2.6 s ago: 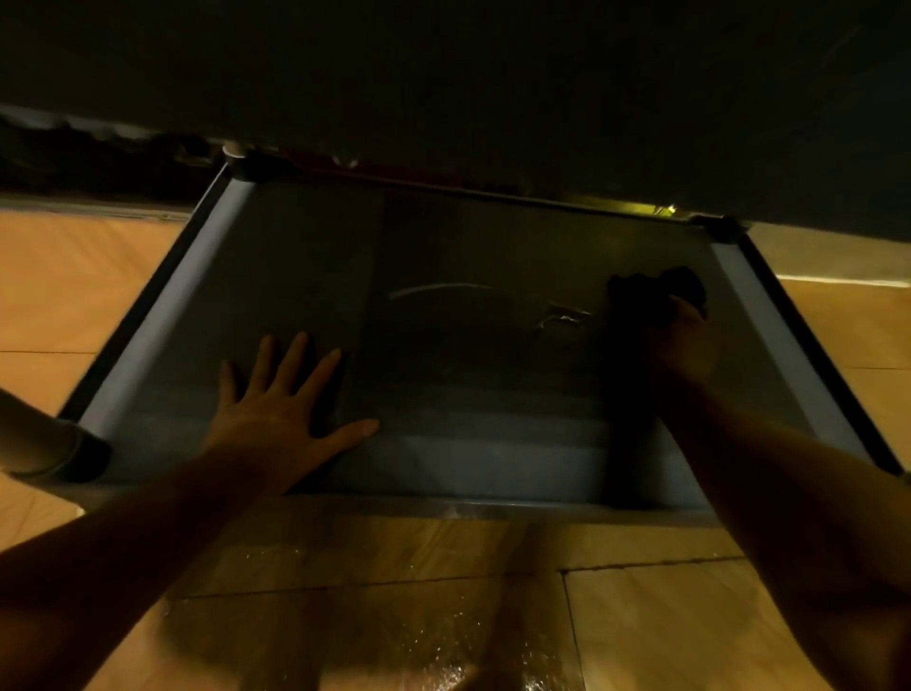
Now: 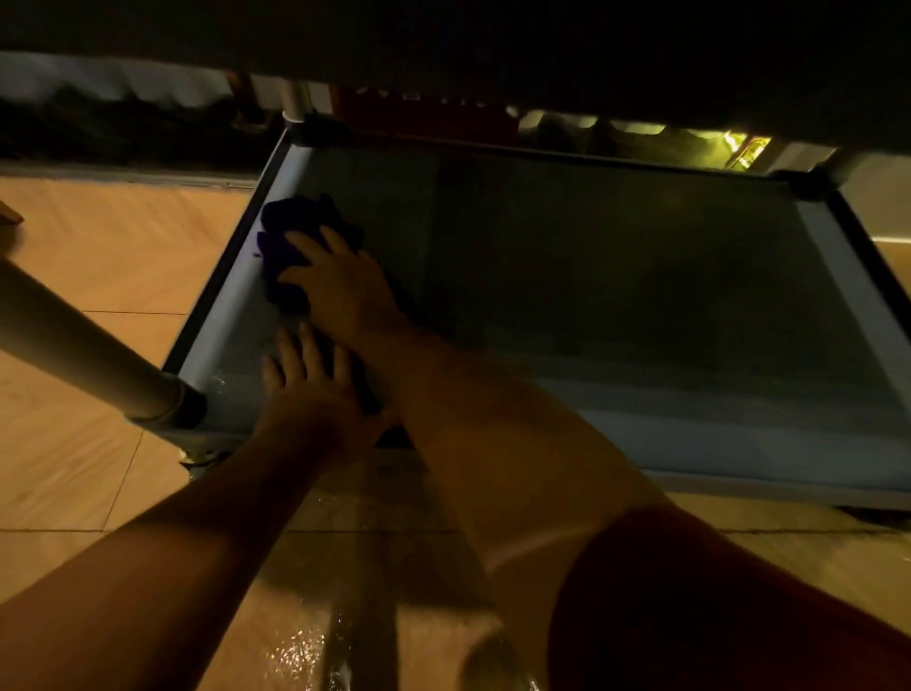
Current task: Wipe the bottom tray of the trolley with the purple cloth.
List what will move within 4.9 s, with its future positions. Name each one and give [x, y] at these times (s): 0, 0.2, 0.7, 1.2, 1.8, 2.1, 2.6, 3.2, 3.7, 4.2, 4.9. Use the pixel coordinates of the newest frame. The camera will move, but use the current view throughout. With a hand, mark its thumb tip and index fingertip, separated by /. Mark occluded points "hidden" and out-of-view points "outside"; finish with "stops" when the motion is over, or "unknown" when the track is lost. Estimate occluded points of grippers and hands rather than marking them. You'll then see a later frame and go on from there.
purple cloth: [299, 245] [383, 240] [859, 371] [809, 384] [790, 376] [766, 370] [567, 384] [282, 403] [338, 380] [770, 393] [289, 422]
left hand: [379, 391]/[322, 329] [424, 398]/[339, 328] [429, 408]/[351, 337] [375, 432]/[364, 188] unknown
right hand: [303, 302]/[278, 277] [409, 290]/[385, 270] [864, 413]/[851, 383] [818, 396]/[842, 352] [837, 385]/[850, 362] [763, 404]/[804, 360] [330, 391]/[355, 350] [292, 420]/[287, 372] [402, 427]/[372, 380] [815, 435]/[818, 390] [334, 455]/[309, 417]

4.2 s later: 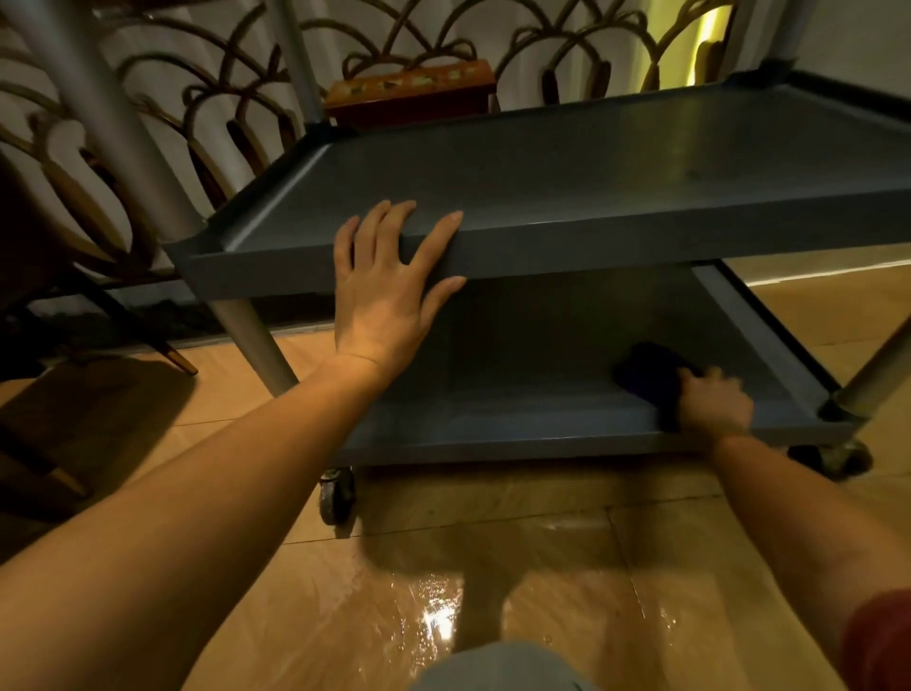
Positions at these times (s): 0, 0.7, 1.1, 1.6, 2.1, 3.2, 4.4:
purple cloth: [658, 379] [380, 426] [481, 434] [563, 241] hidden hidden hidden
left hand: [455, 271]/[443, 210] [445, 281]/[436, 214] [491, 370]/[503, 303] [577, 245]/[553, 206] unknown
right hand: [686, 397]/[685, 372] [405, 441]/[389, 426] [472, 421]/[479, 393] [573, 213]/[557, 210] unknown

